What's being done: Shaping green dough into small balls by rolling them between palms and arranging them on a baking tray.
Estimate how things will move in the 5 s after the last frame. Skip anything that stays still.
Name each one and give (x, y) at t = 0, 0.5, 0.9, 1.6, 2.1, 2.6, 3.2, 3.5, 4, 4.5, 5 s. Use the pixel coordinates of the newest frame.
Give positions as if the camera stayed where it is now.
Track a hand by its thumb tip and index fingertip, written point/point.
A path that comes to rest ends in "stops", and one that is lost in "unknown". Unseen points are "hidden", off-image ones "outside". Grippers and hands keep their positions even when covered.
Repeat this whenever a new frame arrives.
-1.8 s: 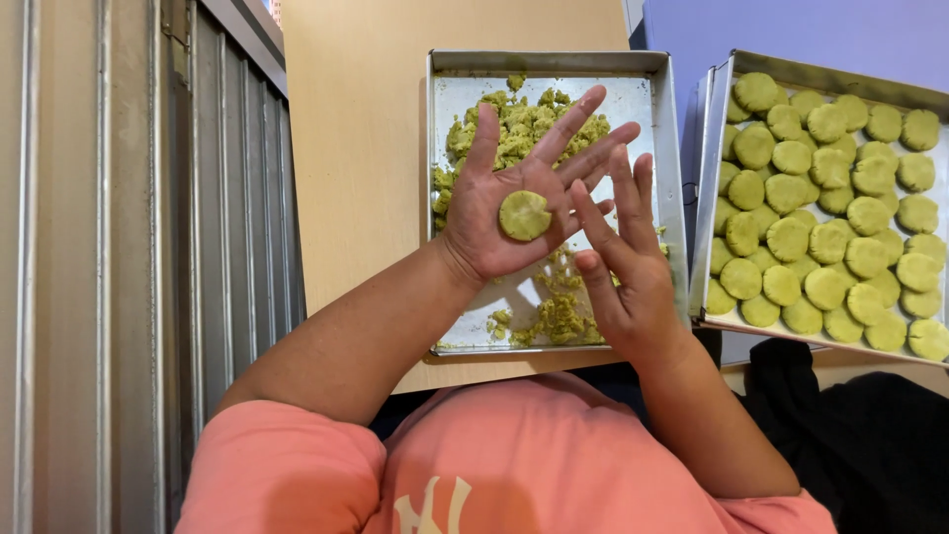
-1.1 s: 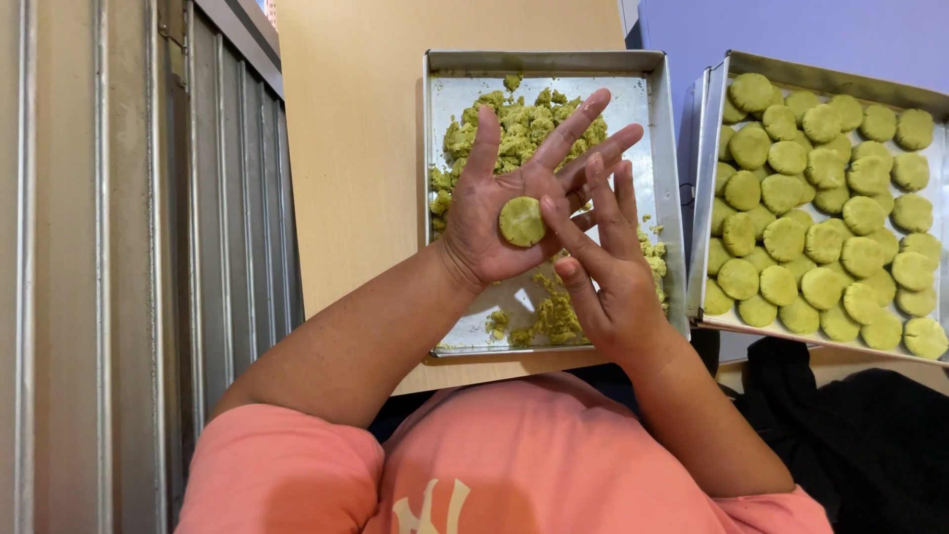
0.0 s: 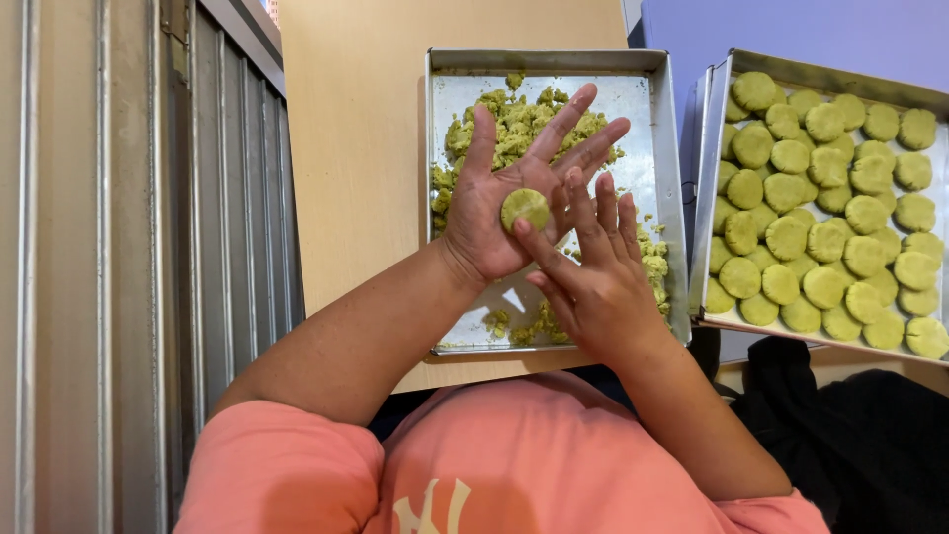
green dough disc: (525, 211) (532, 219) (528, 232) (541, 238) (545, 261) (829, 185) (898, 191) stops
left hand: (483, 108)/(594, 92) (490, 113)/(593, 98) (497, 116)/(612, 105) (513, 128)/(607, 113) (524, 138)/(625, 117) (506, 111)/(578, 108) (487, 112)/(533, 94) (479, 114)/(509, 76) (466, 124)/(496, 68) stops
right hand: (532, 272)/(520, 226) (532, 271)/(519, 219) (537, 254)/(527, 200) (562, 241)/(558, 204) (551, 268)/(562, 255) (835, 183)/(865, 168) (939, 167)/(945, 161) (823, 149)/(816, 134) (560, 239)/(512, 179) (545, 235)/(515, 196) (553, 242)/(529, 220)

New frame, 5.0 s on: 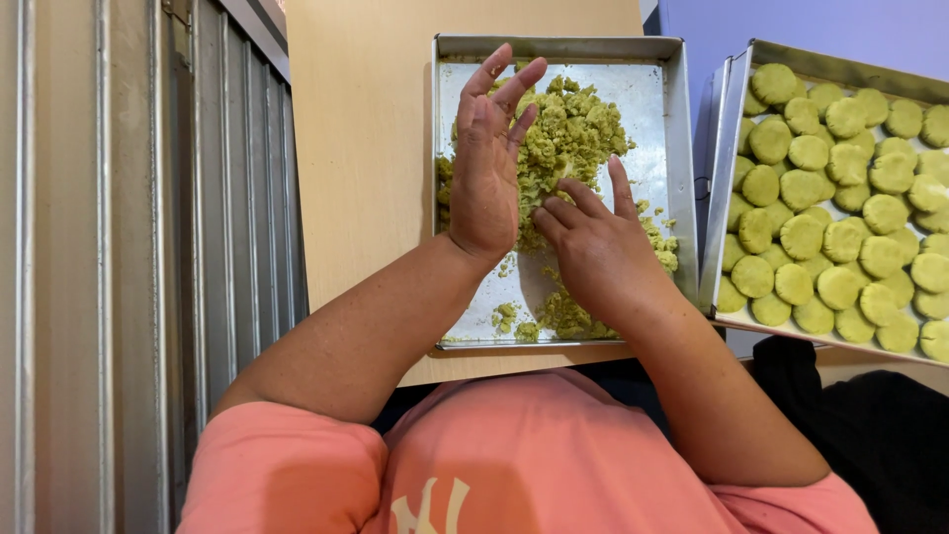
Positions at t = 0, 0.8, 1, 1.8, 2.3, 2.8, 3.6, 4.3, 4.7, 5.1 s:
small lump of green dough: hidden hidden hidden hidden hidden (595, 208) (546, 194) (550, 204) (564, 202) (578, 199)
left hand: (484, 108)/(508, 58) (491, 107)/(514, 60) (489, 109)/(513, 60) (493, 109)/(516, 60) (492, 107)/(515, 61) (523, 110)/(573, 82) (538, 109)/(613, 118) (554, 110)/(637, 127) (531, 106)/(636, 122) (525, 105)/(635, 117)
right hand: (564, 237)/(539, 214) (586, 222)/(546, 183) (583, 226)/(550, 195) (624, 224)/(587, 186) (613, 230)/(579, 199) (608, 230)/(588, 204) (574, 221)/(558, 205) (559, 211)/(564, 202) (551, 226)/(531, 203) (593, 210)/(582, 189)

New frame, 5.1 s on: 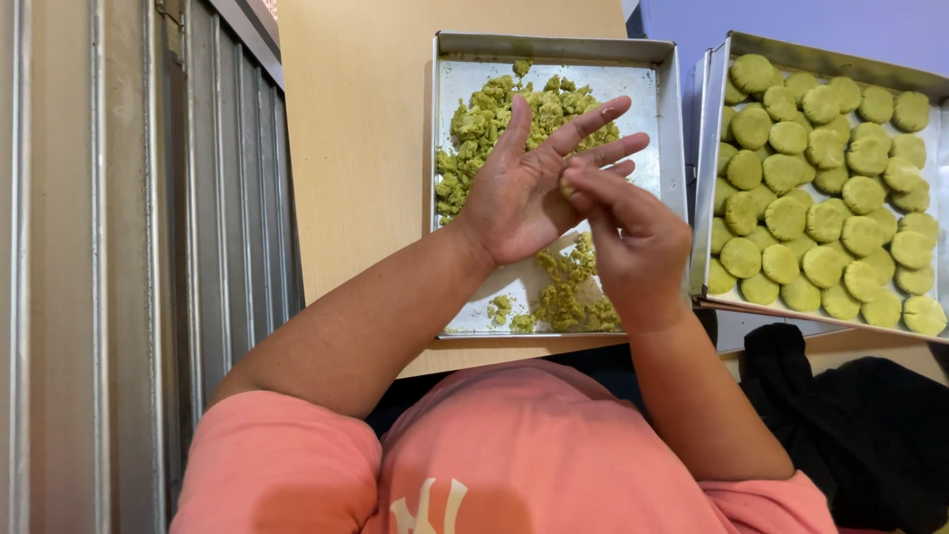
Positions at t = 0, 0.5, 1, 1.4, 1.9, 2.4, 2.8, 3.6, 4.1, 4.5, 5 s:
small lump of green dough: (571, 184) (603, 172) (637, 160) (599, 188) (527, 210) hidden hidden hidden (536, 183) (537, 175) hidden
left hand: (516, 94)/(623, 103) (514, 94)/(615, 101) (509, 89)/(611, 88) (506, 87)/(611, 84) (508, 94)/(609, 94) (496, 90)/(594, 82) (488, 88)/(589, 73) (489, 89)/(593, 83) (470, 82)/(572, 64) (470, 80)/(571, 60) (484, 87)/(582, 70)
right hand: (586, 194)/(575, 173) (543, 216)/(526, 192) (625, 191)/(644, 139) (595, 208)/(610, 155) (542, 209)/(529, 191) (528, 223)/(514, 189) (545, 208)/(522, 167) (513, 230)/(518, 167) (535, 222)/(538, 167) (535, 221)/(543, 163) (510, 263)/(503, 207)

